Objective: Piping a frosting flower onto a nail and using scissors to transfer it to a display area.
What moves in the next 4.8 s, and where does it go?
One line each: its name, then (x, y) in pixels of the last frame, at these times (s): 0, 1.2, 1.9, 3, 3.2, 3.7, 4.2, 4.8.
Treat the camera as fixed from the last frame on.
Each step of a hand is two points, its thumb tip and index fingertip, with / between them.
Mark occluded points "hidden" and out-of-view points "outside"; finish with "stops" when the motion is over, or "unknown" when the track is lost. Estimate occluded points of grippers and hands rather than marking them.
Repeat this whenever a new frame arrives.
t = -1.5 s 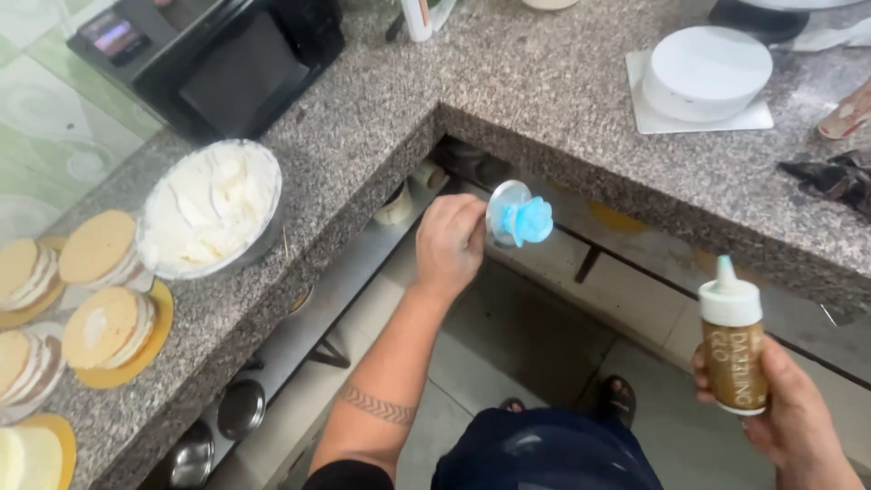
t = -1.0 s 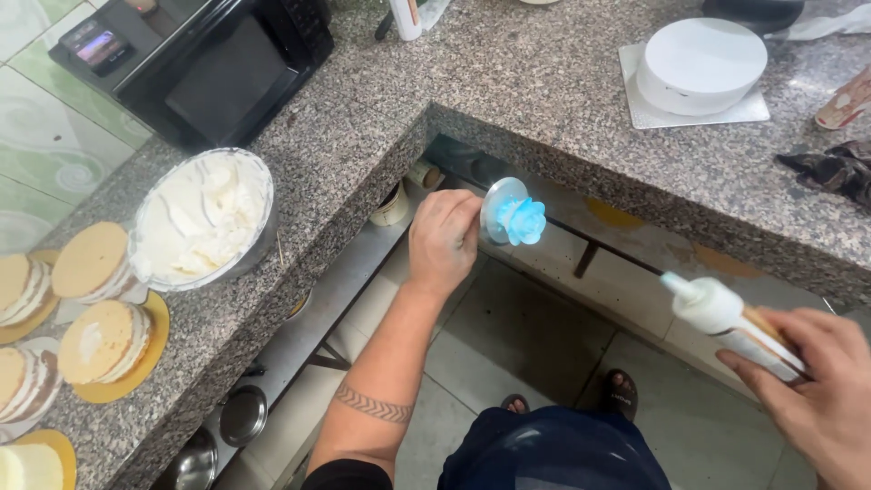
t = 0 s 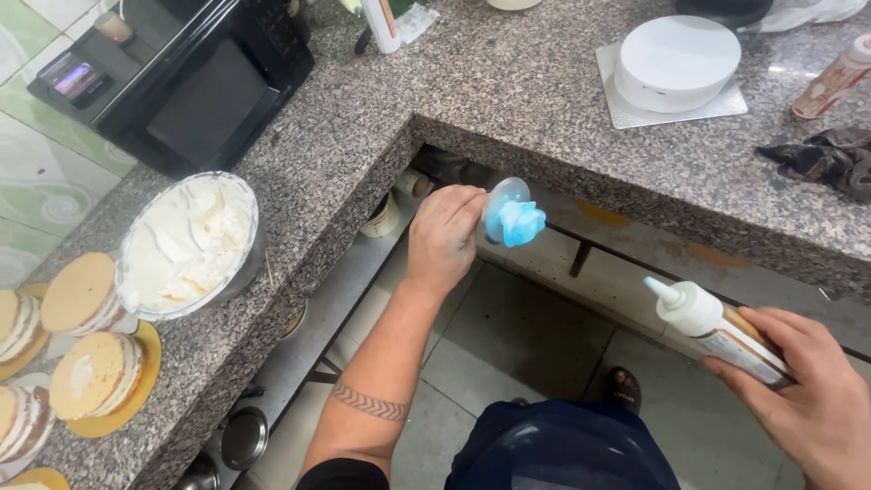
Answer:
metal flower nail: (504, 208) (592, 165) (677, 230) (797, 271) (838, 276) outside outside outside
blue frosting flower: (521, 223) (675, 134) outside outside outside outside outside outside
gold-labelled spray bottle: (721, 331) outside (823, 182) (813, 165) stops
left hand: (476, 213)/(484, 197) (579, 187)/(594, 168) (667, 244)/(683, 236) (763, 284)/(798, 268) (805, 296)/(838, 281) outside outside outside
right hand: (718, 360)/(734, 321) outside (774, 215)/(797, 194) outside outside outside outside outside

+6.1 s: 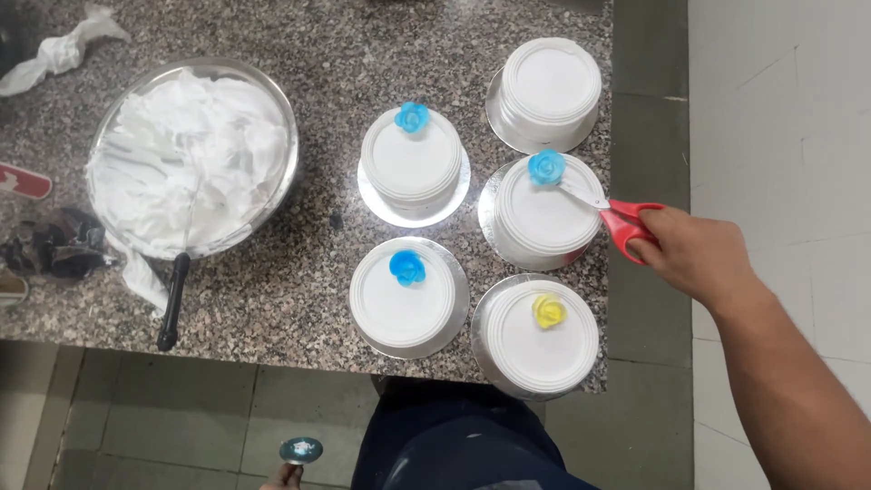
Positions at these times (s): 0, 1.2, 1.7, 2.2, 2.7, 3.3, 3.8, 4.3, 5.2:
metal flower nail: (301, 451) outside (3, 441) outside outside (45, 338) (12, 360) outside outside
blue frosting flower: (546, 167) hidden hidden (463, 184) (463, 184) (463, 184) (463, 184) (463, 184) hidden
red-handled scissors: (614, 214) (234, 314) (201, 303) stops
white piping bag: (140, 272) (140, 272) (167, 219) outside (63, 458) outside (165, 208) (116, 424) outside
left hand: (307, 475)/(305, 467) outside (17, 456)/(21, 441) unknown
right hand: (635, 241)/(650, 227) (256, 331)/(260, 321) (145, 258)/(187, 248) outside outside/(9, 394) outside/(79, 461) (129, 176)/(155, 185) (108, 460)/(93, 464) outside

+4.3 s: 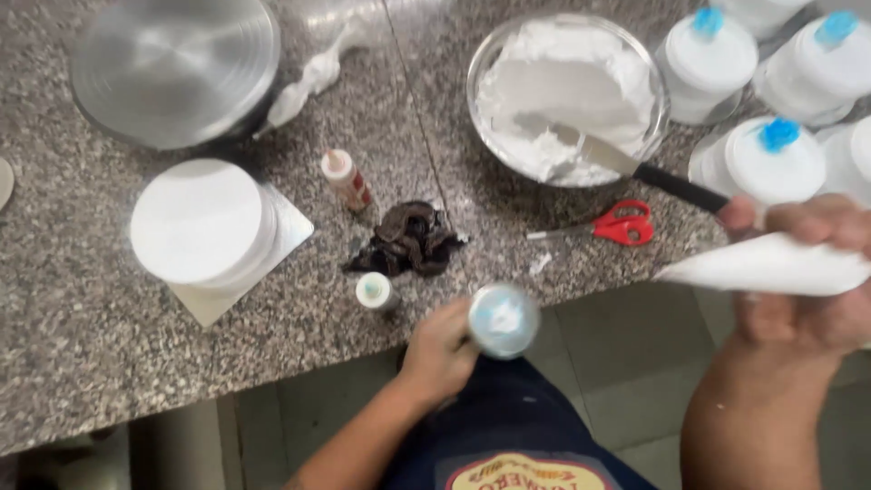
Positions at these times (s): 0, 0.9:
metal flower nail: (502, 321) (588, 352)
white piping bag: (776, 265) (722, 390)
left hand: (480, 335)/(491, 315) (554, 333)/(563, 319)
right hand: outside/(844, 271) (860, 417)/(824, 430)

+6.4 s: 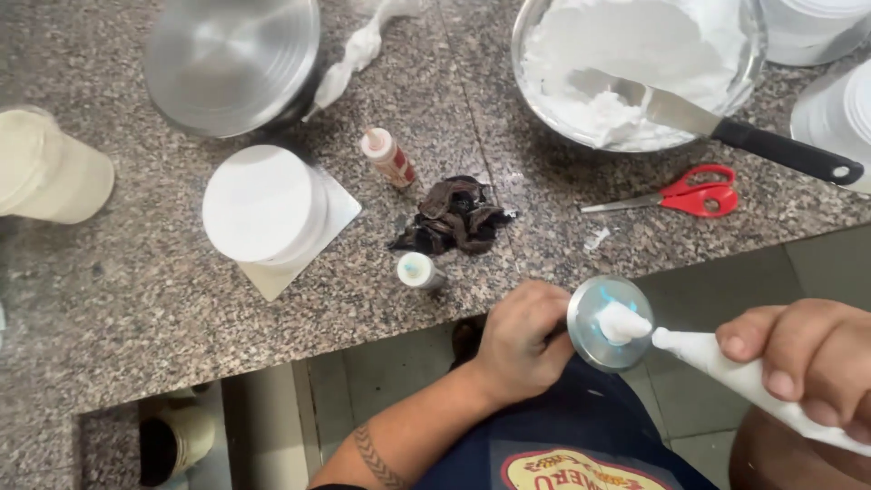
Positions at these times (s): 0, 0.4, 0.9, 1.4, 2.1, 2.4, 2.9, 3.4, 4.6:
metal flower nail: (608, 323) (610, 327) (613, 337) (613, 346) (616, 350) (618, 357) (615, 349) (621, 357) (619, 334)
white piping bag: (755, 381) (744, 379) (749, 383) (755, 377) (755, 401) (772, 406) (779, 410) (762, 424) (762, 400)
white frosting flower: (622, 323) (621, 327) (622, 343) (624, 354) (621, 356) (628, 369) (627, 361) (629, 371) (626, 333)
left hand: (578, 332)/(578, 314) (577, 330)/(578, 313) (571, 329)/(580, 315) (574, 336)/(589, 319) (580, 338)/(591, 324) (583, 346)/(599, 330) (580, 340)/(596, 326) (588, 346)/(606, 330) (589, 338)/(597, 322)
right hand: outside/(842, 443) (862, 411)/(833, 431) outside/(863, 441) outside outside/(864, 458) outside outside outside outside

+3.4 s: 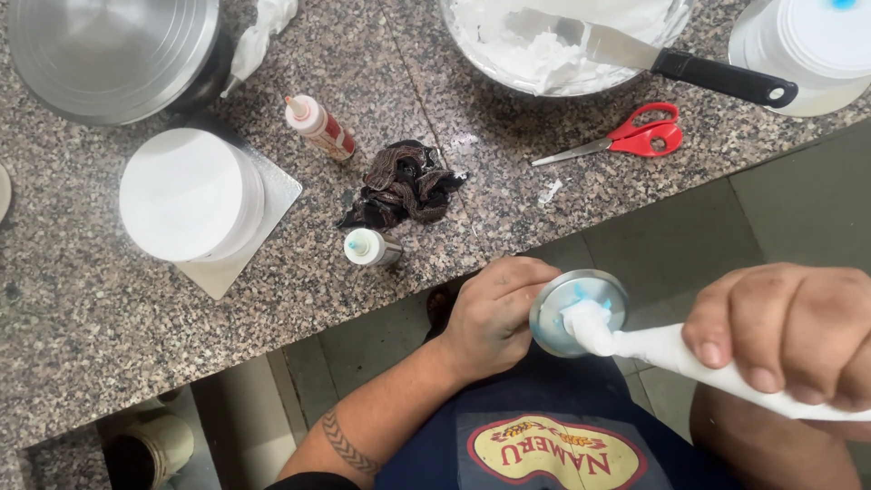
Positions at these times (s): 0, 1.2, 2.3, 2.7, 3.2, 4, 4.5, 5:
metal flower nail: (578, 313) (575, 289) (582, 315) (584, 317) (585, 331) (591, 311) (600, 336) (598, 322)
white piping bag: (714, 362) (719, 338) (734, 328) (711, 376) (727, 350) (724, 370) (744, 370) (729, 384)
white frosting flower: (588, 325) (582, 288) (592, 322) (587, 318) (599, 346) (598, 313) (607, 352) (601, 334)
left hand: (546, 305)/(561, 288) (547, 297)/(553, 281) (551, 312)/(563, 295) (553, 315)/(564, 300) (556, 325)/(572, 310) (560, 314)/(578, 299) (559, 329)/(583, 316) (560, 325)/(583, 309)
right hand: outside/(833, 409) (853, 420)/(803, 419) outside/(820, 355) (853, 445)/(813, 443) outside/(828, 382) (842, 443)/(810, 440) outside/(864, 408) outside/(835, 458)

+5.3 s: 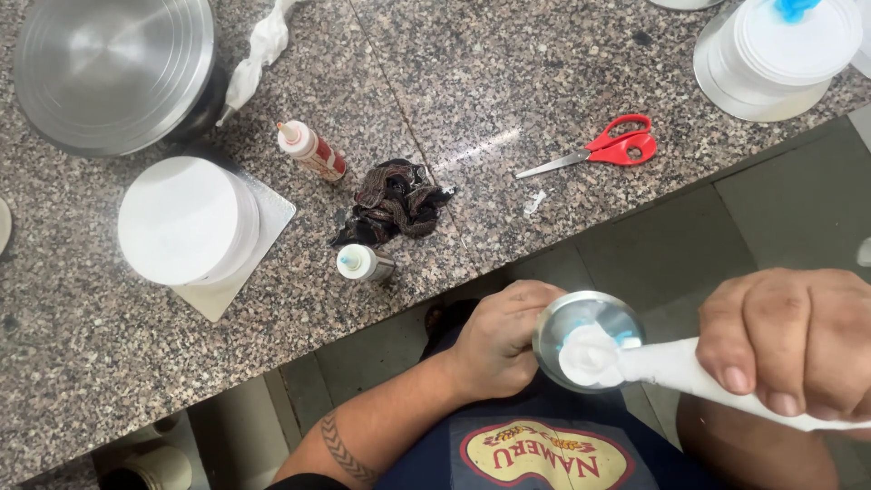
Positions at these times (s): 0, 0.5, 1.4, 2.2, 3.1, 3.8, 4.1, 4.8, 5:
metal flower nail: (588, 340) (581, 338) (563, 332) (449, 414) outside outside outside stops
gold-labelled spray bottle: (363, 264) (363, 264) (363, 264) (363, 264) (451, 412) outside (433, 488) outside outside
white piping bag: (714, 377) (713, 365) (725, 311) (500, 109) hidden hidden hidden hidden hidden
white frosting flower: (591, 355) (588, 354) (572, 346) (453, 412) outside outside outside stops
left hand: (547, 340)/(572, 322) (551, 337)/(572, 319) (527, 333)/(548, 311) (446, 430)/(429, 410) outside outside outside outside outside
right hand: outside/(843, 423) (867, 413)/(834, 419) (847, 320)/(811, 340) (399, 279)/(369, 214) (483, 406)/(439, 366) (444, 489)/(409, 473) (468, 473)/(436, 451) outside/(449, 477) outside/(454, 476)

